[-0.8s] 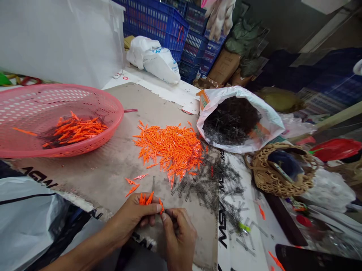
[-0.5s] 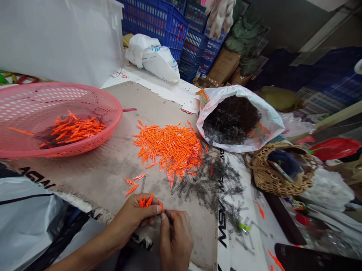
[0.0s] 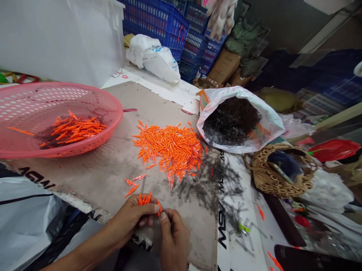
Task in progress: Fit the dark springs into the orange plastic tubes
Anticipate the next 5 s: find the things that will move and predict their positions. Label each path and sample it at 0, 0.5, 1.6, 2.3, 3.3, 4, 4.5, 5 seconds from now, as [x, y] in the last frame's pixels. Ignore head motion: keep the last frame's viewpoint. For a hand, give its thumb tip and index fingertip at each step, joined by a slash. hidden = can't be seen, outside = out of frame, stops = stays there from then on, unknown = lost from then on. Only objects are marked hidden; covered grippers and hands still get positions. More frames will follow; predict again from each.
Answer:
bunch of orange plastic tubes: [146, 199] [147, 202] [123, 187] [127, 191] [136, 197] [136, 198] [132, 197] [134, 200]
small dark spring: [143, 184] [143, 184] [147, 185] [144, 199] [158, 210] hidden hidden hidden
left hand: [160, 206]/[158, 214] [162, 208]/[159, 219] [134, 189]/[131, 191] [138, 203]/[142, 199] [156, 199]/[152, 209] [155, 202]/[152, 211] [151, 198]/[148, 210] [152, 201]/[146, 215]
right hand: [165, 213]/[158, 219] [166, 219]/[158, 222] [152, 188]/[147, 195] [150, 198]/[145, 198] [159, 214]/[156, 217] [158, 212]/[152, 214] [156, 213]/[150, 211] [155, 208]/[148, 222]

